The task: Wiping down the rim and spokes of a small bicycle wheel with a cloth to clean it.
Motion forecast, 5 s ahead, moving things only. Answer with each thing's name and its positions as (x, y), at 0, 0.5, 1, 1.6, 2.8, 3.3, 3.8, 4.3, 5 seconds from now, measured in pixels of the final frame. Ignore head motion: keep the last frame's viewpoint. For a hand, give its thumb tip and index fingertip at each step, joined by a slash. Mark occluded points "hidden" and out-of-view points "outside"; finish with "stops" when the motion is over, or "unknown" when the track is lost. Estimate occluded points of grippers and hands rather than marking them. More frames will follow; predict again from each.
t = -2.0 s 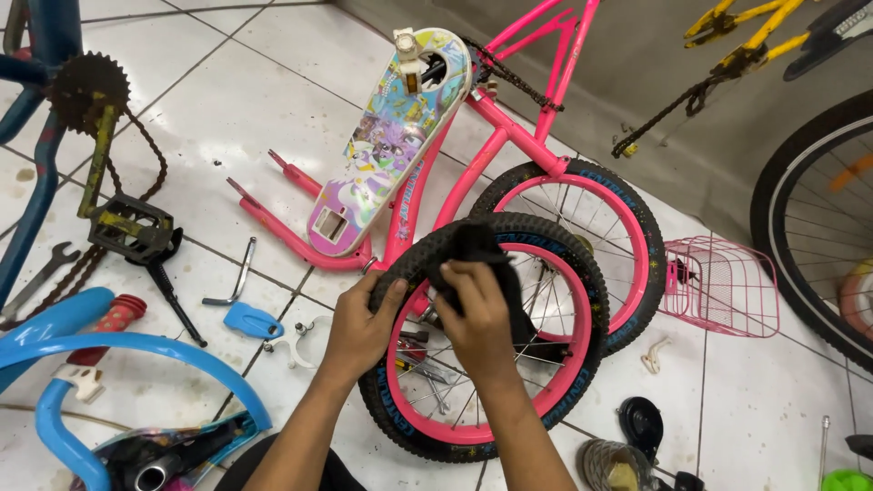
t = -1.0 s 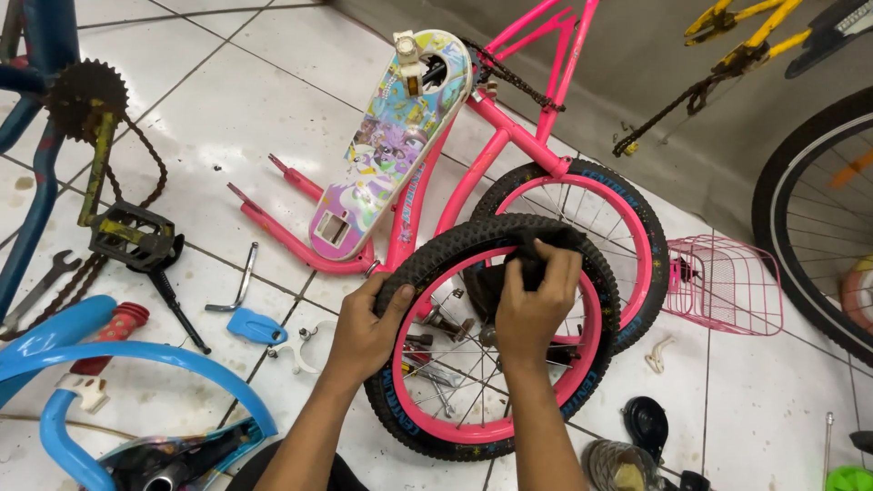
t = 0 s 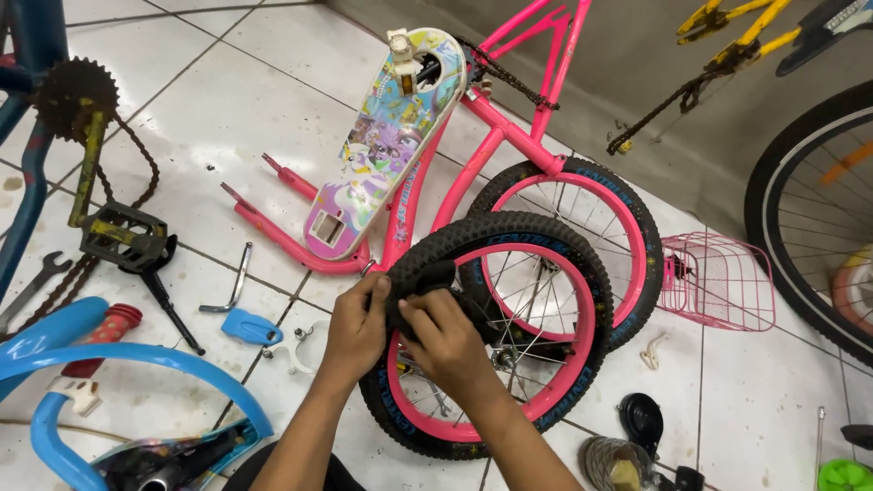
small bicycle wheel with pink rim and black tire: (487, 336) (488, 335) (489, 338) (506, 344) (485, 350) (490, 346) stops
black cleaning cloth: (434, 293) (429, 312) (490, 292) (509, 292) (527, 270) (500, 246) (493, 254) (476, 261) (488, 266)
left hand: (382, 278)/(404, 296) (380, 276)/(404, 297) (389, 279)/(408, 299) (432, 371)/(400, 309) (398, 274)/(398, 299) (405, 279)/(401, 303) (386, 277)/(400, 300) (375, 285)/(401, 302) (380, 288)/(405, 297)
right hand: (395, 323)/(398, 305) (387, 334)/(396, 318) (490, 283)/(519, 261) (503, 286)/(534, 264) (517, 271)/(540, 257) (487, 263)/(485, 250) (477, 272)/(476, 256) (449, 282)/(443, 270) (464, 278)/(463, 266)

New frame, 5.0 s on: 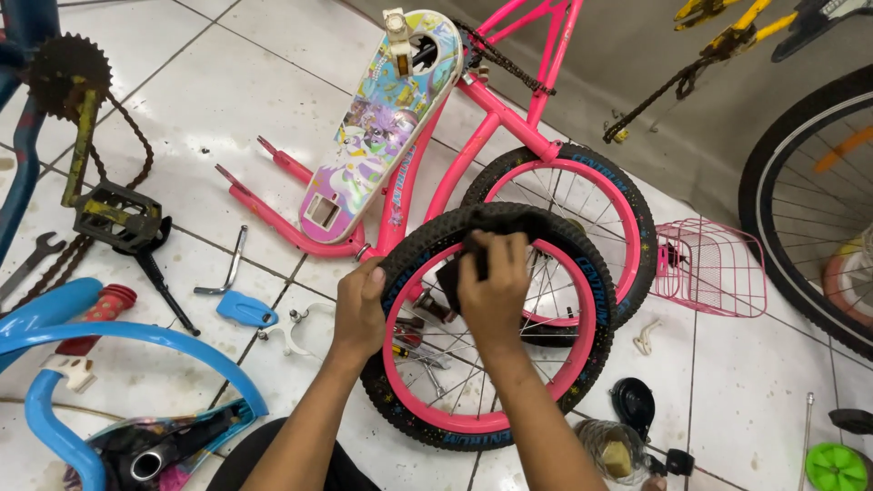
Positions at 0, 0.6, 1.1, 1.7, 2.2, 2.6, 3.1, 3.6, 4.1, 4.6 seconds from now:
small bicycle wheel with pink rim and black tire: (488, 326) (487, 323) (490, 325) (492, 329) (492, 333) (486, 343) (492, 340) (513, 345) (559, 394) (559, 394)
black cleaning cloth: (484, 245) (463, 251) (489, 255) (499, 279) (449, 303) (457, 300) (483, 301) (490, 378) outside outside
left hand: (377, 265)/(401, 277) (379, 264)/(399, 273) (388, 267)/(405, 274) (385, 263)/(406, 273) (390, 263)/(410, 276) (417, 292)/(394, 276) (417, 334)/(395, 288) (444, 353)/(423, 281) outside outside
right hand: (461, 258)/(459, 245) (428, 278)/(423, 263) (474, 255)/(477, 242) (524, 257)/(531, 243) (452, 279)/(471, 290) (457, 275)/(470, 293) (488, 283)/(491, 292) (495, 369)/(511, 355) outside outside

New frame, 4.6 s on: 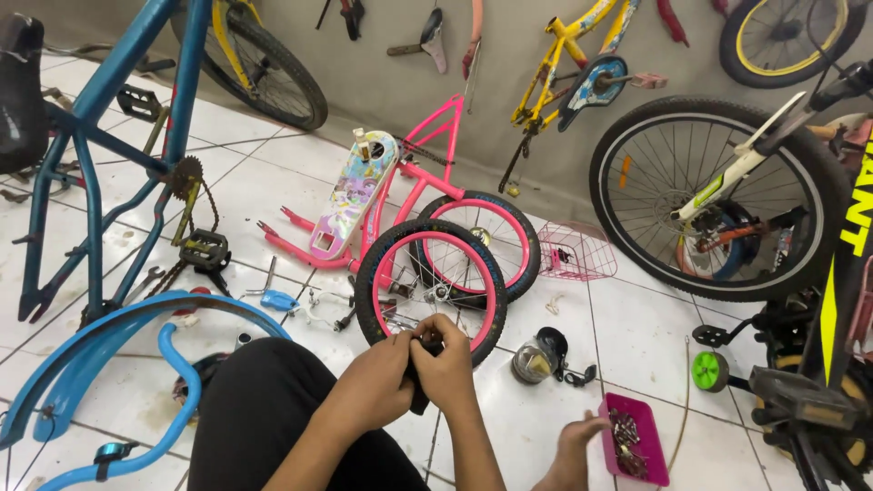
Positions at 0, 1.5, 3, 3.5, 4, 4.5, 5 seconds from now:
small bicycle wheel with pink rim and black tire: (430, 300) (393, 288) (403, 300) stops
black cleaning cloth: (424, 363) (390, 315) (382, 253) (377, 253) (385, 255) (367, 264) (355, 259)
left hand: (404, 380)/(411, 353) (330, 260)/(305, 249) (326, 256)/(343, 280) (328, 257)/(346, 283) (323, 254)/(345, 276) stops
right hand: (415, 344)/(415, 340) (404, 291)/(398, 301) (394, 247)/(389, 230) (387, 244)/(385, 231) (393, 245)/(393, 236) (370, 255)/(368, 245) (353, 268)/(349, 266)

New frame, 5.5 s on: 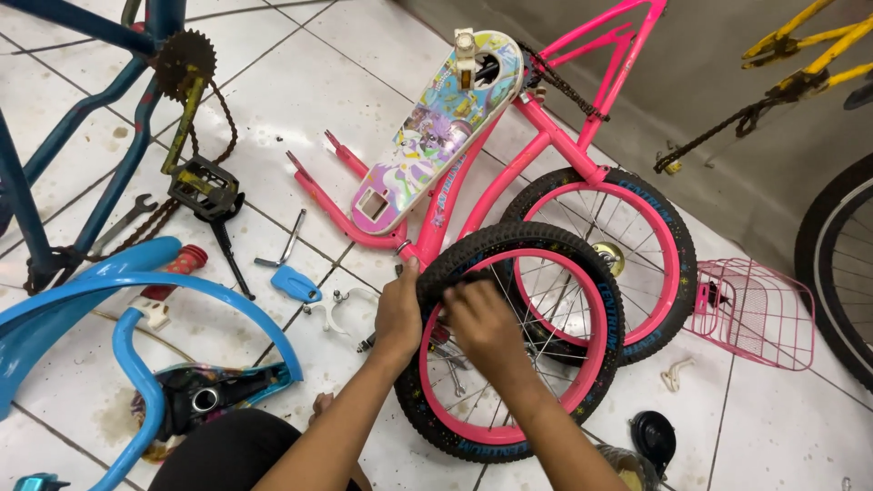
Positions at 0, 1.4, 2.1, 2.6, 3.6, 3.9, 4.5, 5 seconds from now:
black cleaning cloth: (447, 285) (462, 288) (495, 282) (498, 285) (489, 275) (462, 282) (507, 285) (512, 341)
left hand: (412, 258)/(435, 293) (421, 263)/(437, 296) (423, 266)/(438, 300) (423, 266)/(440, 296) (425, 267)/(434, 302) (421, 267)/(434, 300) (425, 269)/(439, 302) (442, 302)/(442, 292)
right hand: (449, 301)/(444, 296) (439, 311)/(436, 298) (497, 275)/(502, 259) (508, 268)/(517, 260) (476, 281)/(477, 276) (446, 303)/(445, 299) (515, 276)/(517, 262) (499, 342)/(529, 319)

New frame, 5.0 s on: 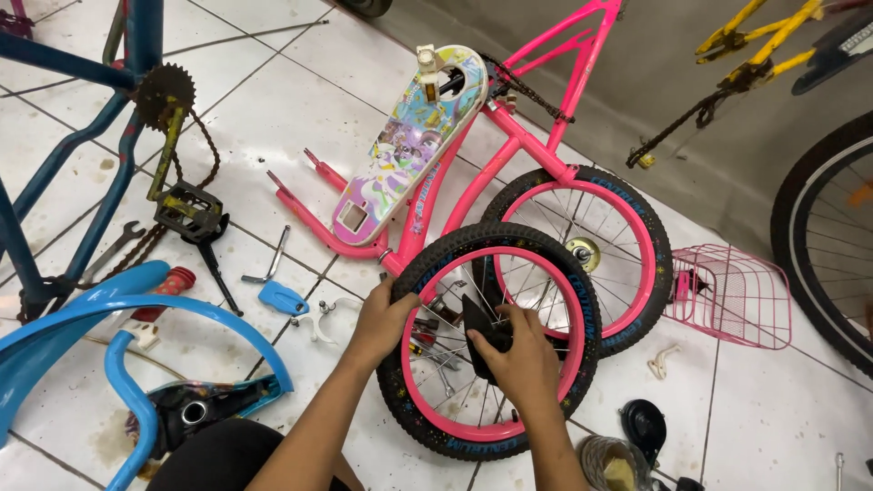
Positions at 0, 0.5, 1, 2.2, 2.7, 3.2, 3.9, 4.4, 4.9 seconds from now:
small bicycle wheel with pink rim and black tire: (488, 341) (487, 342) (470, 340) (467, 337) (466, 335) (469, 338) (478, 340) stops
black cleaning cloth: (486, 334) (483, 340) (484, 343) (440, 274) (481, 239) (511, 244) (460, 268) stops
left hand: (414, 300)/(416, 291) (397, 357)/(374, 334) (392, 263)/(382, 277) (382, 252)/(397, 304) (384, 251)/(392, 306) (389, 256)/(396, 308) stops
right hand: (473, 336)/(502, 312) (493, 325)/(486, 319) (500, 325)/(494, 320) (400, 311)/(389, 289) (451, 262)/(452, 252) (485, 262)/(488, 254) (430, 293)/(417, 282) (422, 291)/(410, 289) (421, 290)/(416, 283)

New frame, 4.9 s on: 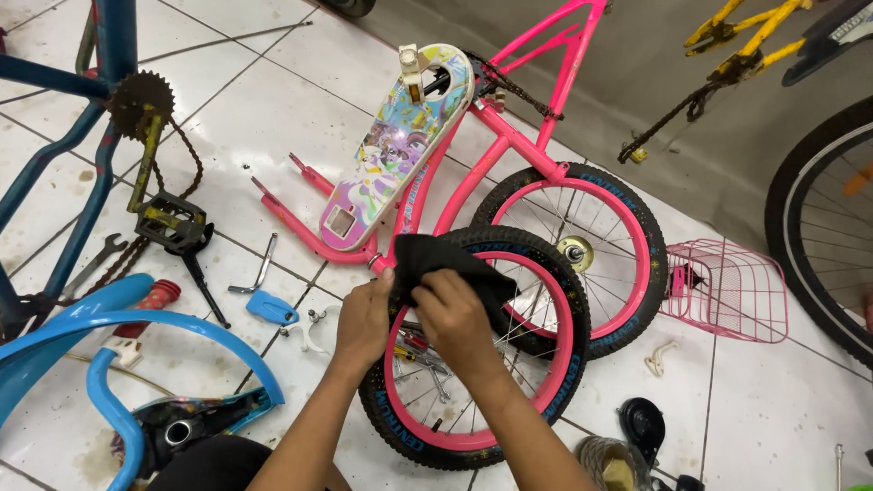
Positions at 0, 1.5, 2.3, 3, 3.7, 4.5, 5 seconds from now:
black cleaning cloth: (452, 271) (523, 277) (496, 250) (466, 261) (464, 266) (484, 247) (481, 247)
right hand: (415, 298)/(410, 291) (525, 275)/(527, 267) (468, 275)/(468, 269) (436, 289)/(427, 282) (430, 295)/(419, 288) (456, 277)/(454, 274) (456, 277)/(453, 275)

